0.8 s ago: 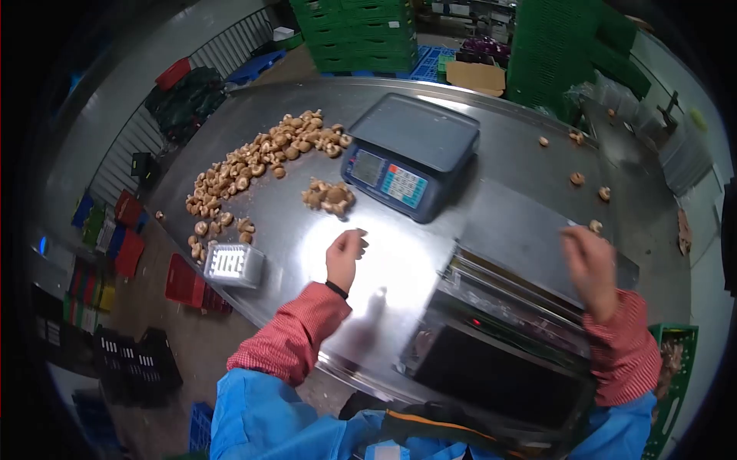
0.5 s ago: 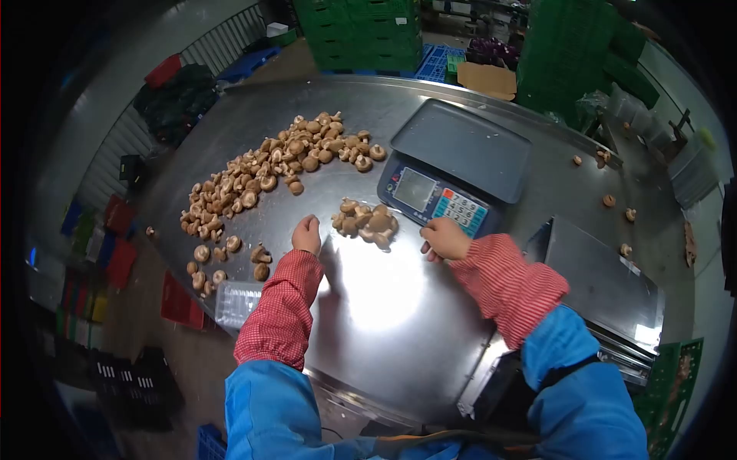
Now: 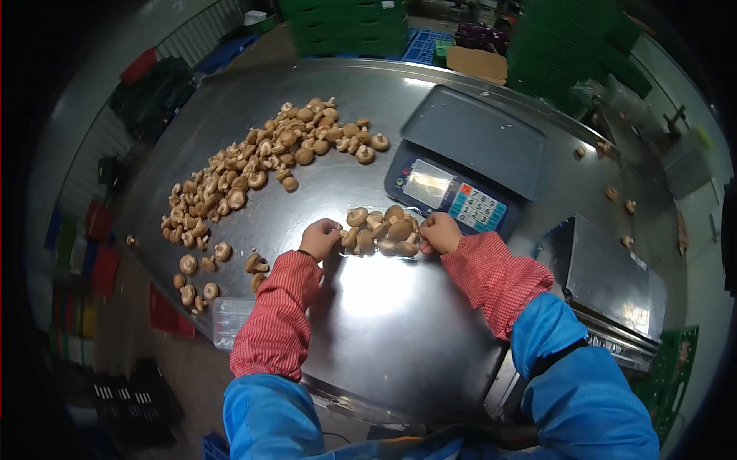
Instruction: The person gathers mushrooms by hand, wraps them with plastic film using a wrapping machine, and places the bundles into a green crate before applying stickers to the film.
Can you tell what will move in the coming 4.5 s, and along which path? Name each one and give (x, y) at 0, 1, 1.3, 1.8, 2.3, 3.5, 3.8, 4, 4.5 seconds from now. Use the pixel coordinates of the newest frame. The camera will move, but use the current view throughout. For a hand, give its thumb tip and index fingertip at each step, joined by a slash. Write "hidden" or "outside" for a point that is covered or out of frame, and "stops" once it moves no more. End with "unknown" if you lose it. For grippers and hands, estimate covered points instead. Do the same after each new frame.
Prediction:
clear tray of brown mushrooms: (383, 232) (626, 293) (626, 293) (626, 293) (624, 296) (585, 405) (578, 425) (552, 446) (547, 444)
sheet of clear plastic film: (580, 336) (580, 336) (588, 334) (634, 291) (582, 287) (546, 393) (539, 414) (517, 440) (516, 440)
left hand: (338, 232)/(340, 230) (605, 293)/(607, 279) (585, 334)/(600, 326) (674, 271)/(667, 273) (617, 261)/(605, 261) (556, 398)/(549, 404) (532, 414)/(526, 422) (496, 435)/(489, 440) (538, 445)/(541, 442)
right hand: (420, 228)/(421, 235) (652, 321)/(653, 313) (656, 360)/(656, 351) (700, 315)/(699, 317) (643, 279)/(639, 281) (623, 397)/(617, 399) (622, 410)/(617, 423) (607, 429)/(602, 440) (575, 430)/(566, 428)

